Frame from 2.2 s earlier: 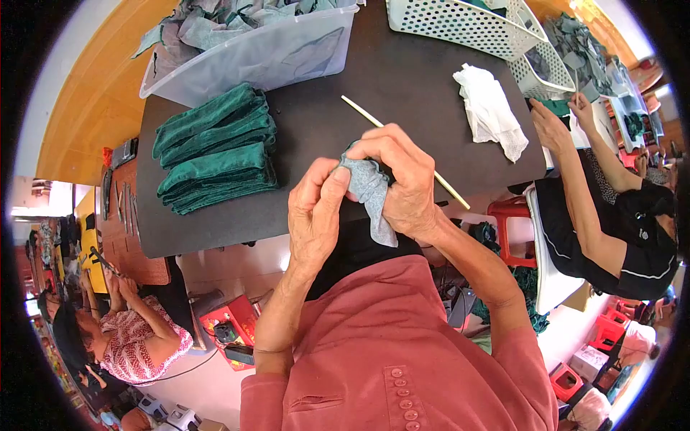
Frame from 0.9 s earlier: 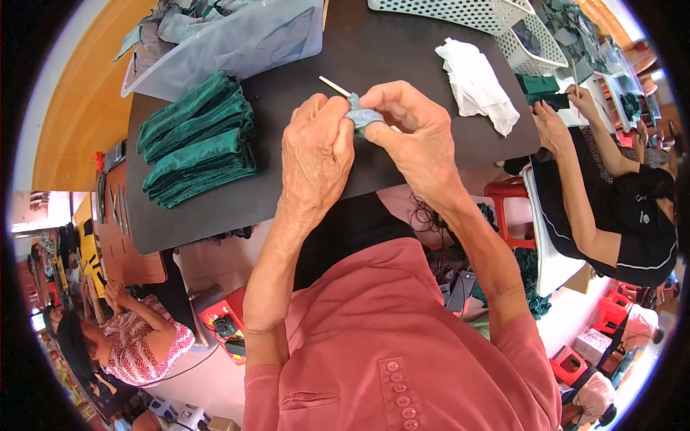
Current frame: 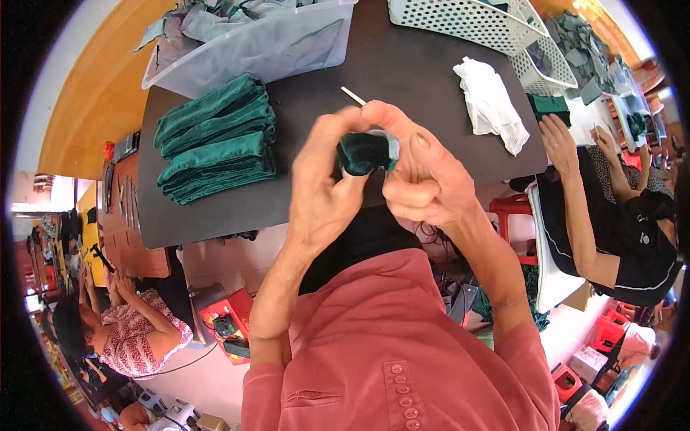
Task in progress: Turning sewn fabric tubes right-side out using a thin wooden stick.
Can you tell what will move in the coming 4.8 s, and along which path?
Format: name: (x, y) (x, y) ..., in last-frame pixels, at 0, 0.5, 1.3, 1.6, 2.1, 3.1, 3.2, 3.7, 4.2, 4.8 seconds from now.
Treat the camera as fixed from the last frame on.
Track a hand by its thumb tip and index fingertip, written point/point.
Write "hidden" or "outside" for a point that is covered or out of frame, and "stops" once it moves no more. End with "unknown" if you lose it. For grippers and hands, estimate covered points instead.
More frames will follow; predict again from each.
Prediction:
green velvet fabric tube with grey reverse: (367, 152) (369, 172) (368, 184) (359, 190) (368, 186) (368, 210) (382, 213) (361, 176) (353, 179) (374, 235)
left hand: (358, 157)/(363, 128) (331, 166)/(348, 154) (344, 210)/(357, 187) (322, 206)/(330, 185) (333, 219)/(347, 179) (337, 224)/(336, 228) (344, 226)/(347, 226) (339, 212)/(337, 165) (313, 206)/(325, 186) (350, 247)/(356, 244)
right hand: (416, 125)/(358, 111) (402, 147)/(361, 140) (379, 150)/(342, 146) (412, 147)/(339, 161) (404, 137)/(340, 154) (409, 232)/(351, 203) (442, 210)/(375, 206) (427, 132)/(344, 144) (444, 113)/(343, 143) (421, 258)/(363, 253)

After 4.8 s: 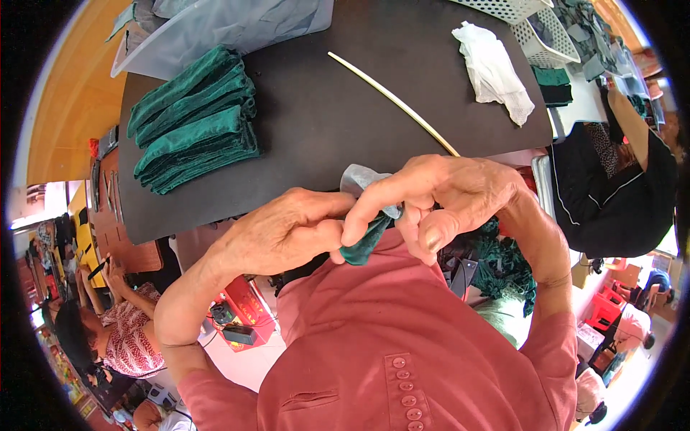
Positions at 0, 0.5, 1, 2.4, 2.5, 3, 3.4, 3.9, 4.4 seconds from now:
green velvet fabric tube with grey reverse: (369, 218) (359, 214) (371, 219) (354, 262) (347, 265) (357, 274) (358, 282) (346, 249) (360, 226)
left hand: (341, 231)/(348, 227) (341, 233)/(335, 255) (338, 250)/(337, 256) (299, 263)/(321, 243) (316, 274)/(341, 256) (342, 300)/(347, 295) (346, 308)/(342, 308) (341, 272)/(343, 263) (351, 261)/(352, 251)
right hand: (426, 248)/(356, 240) (392, 266)/(325, 224) (442, 239)/(364, 228) (401, 290)/(345, 271) (378, 295)/(332, 278) (372, 320)/(335, 293) (442, 264)/(417, 253) (362, 253)/(344, 233) (366, 219)/(365, 209)

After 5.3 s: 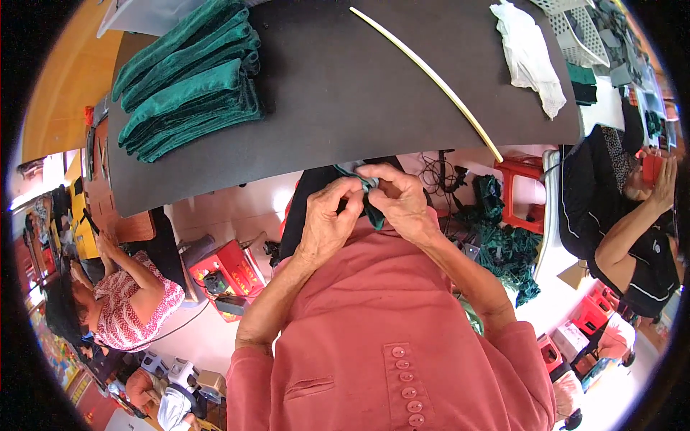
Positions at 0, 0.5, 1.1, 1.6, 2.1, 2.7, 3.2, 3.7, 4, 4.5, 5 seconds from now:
green velvet fabric tube with grey reverse: (367, 192) (366, 188) (357, 194) (358, 193) (356, 195) (356, 187) (364, 194) (361, 194) (352, 192) (360, 195) (361, 189)
left hand: (357, 198)/(359, 190) (361, 197)/(358, 193) (337, 161)/(350, 166) (348, 169)/(359, 166) (346, 158)/(359, 158) (354, 165)/(358, 164) (353, 155)/(367, 155) (362, 164)/(374, 175) (336, 152)/(350, 151) (357, 162)/(369, 168) (350, 155)/(363, 155)
right hand: (371, 197)/(359, 174) (367, 186)/(361, 174) (357, 177)/(360, 173) (359, 165)/(361, 152) (353, 177)/(356, 156) (362, 172)/(359, 155) (361, 171)/(366, 154) (356, 173)/(358, 160) (349, 172)/(358, 161) (358, 171)/(370, 139) (358, 174)/(368, 148)

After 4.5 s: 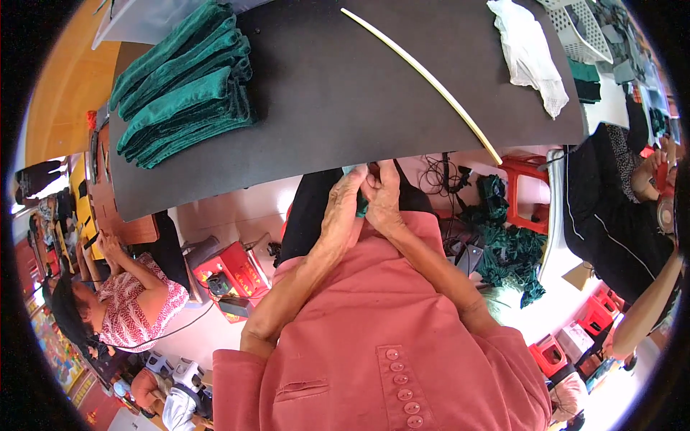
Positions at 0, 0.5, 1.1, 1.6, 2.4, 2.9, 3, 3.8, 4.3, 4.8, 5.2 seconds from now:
green velvet fabric tube with grey reverse: (359, 198) (360, 192) (360, 188) (364, 190) (367, 188) (364, 191) (365, 189) (363, 177) (347, 179) (356, 174) (368, 200)
left hand: (355, 166)/(367, 171) (349, 157)/(362, 158) (354, 161)/(367, 163) (358, 169)/(369, 171) (360, 160)/(368, 161) (370, 175)/(376, 182) (360, 164)/(371, 168) (362, 187)/(365, 172) (342, 182)/(345, 166) (346, 183)/(351, 169) (351, 192)/(366, 184)
right hand: (357, 174)/(368, 141) (358, 177)/(367, 150) (360, 181)/(371, 153) (370, 188)/(364, 169) (367, 182)/(369, 164) (363, 185)/(368, 163) (362, 185)/(368, 161) (369, 173)/(375, 161) (352, 187)/(355, 180) (364, 175)/(363, 166) (380, 203)/(365, 180)

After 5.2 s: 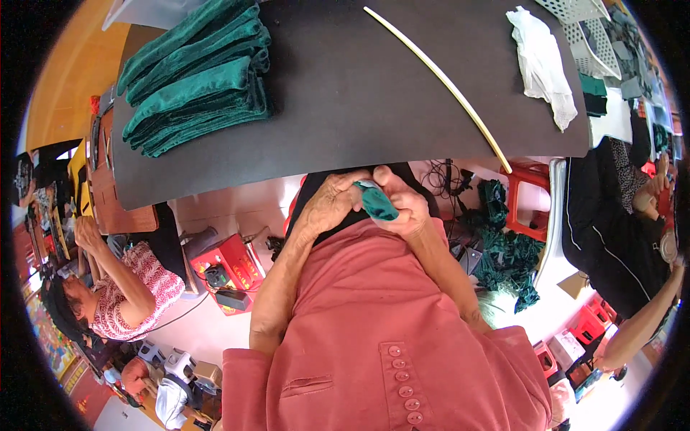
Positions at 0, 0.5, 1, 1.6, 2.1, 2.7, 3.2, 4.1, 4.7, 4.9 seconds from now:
green velvet fabric tube with grey reverse: (375, 200) (358, 179) (372, 191) (381, 204) (361, 186) (315, 184) (332, 190) (356, 198) (362, 181) (367, 191)
left hand: (357, 192)/(372, 184) (346, 189)/(354, 166) (360, 192)/(372, 181) (365, 214)/(378, 194) (336, 191)/(346, 178) (288, 188)/(298, 179) (278, 208)/(281, 196) (347, 177)/(363, 179) (354, 185)/(358, 175) (362, 194)/(378, 182)
right hand: (388, 204)/(374, 180) (385, 167)/(372, 168) (403, 171)/(377, 168) (405, 185)/(380, 179) (361, 208)/(355, 175) (404, 189)/(403, 195) (353, 189)/(361, 183) (375, 148)/(376, 163) (434, 150)/(433, 124) (445, 71)/(443, 43)

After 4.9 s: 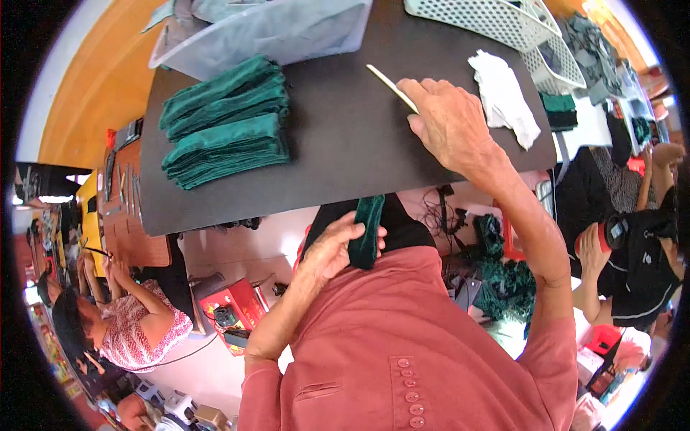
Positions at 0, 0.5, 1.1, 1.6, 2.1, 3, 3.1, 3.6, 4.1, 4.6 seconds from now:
green velvet fabric tube with grey reverse: (367, 224) (331, 202) (331, 182) (343, 184) (341, 178) (376, 197) (378, 197) (377, 200) (386, 215) (380, 199)
thin wooden stick: (429, 123) (428, 146) (436, 208) (438, 208) (434, 206) hidden hidden hidden (411, 257) (405, 213)
left hand: (362, 226)/(375, 216) (307, 185)/(329, 169) (304, 164)/(328, 153) (312, 158)/(332, 146) (306, 153)/(330, 149) (390, 207)/(388, 208) (389, 202)/(388, 203) (356, 186)/(358, 181) (362, 187)/(369, 190) (354, 188)/(370, 174)
right hand: (419, 117)/(415, 94) (429, 152)/(419, 135) (433, 213)/(424, 198) (431, 213)/(427, 200) (425, 211)/(423, 197) (407, 209)/(399, 188) (408, 209)/(400, 187) (411, 213)/(403, 194) (400, 217)/(382, 210) (406, 214)/(408, 196)

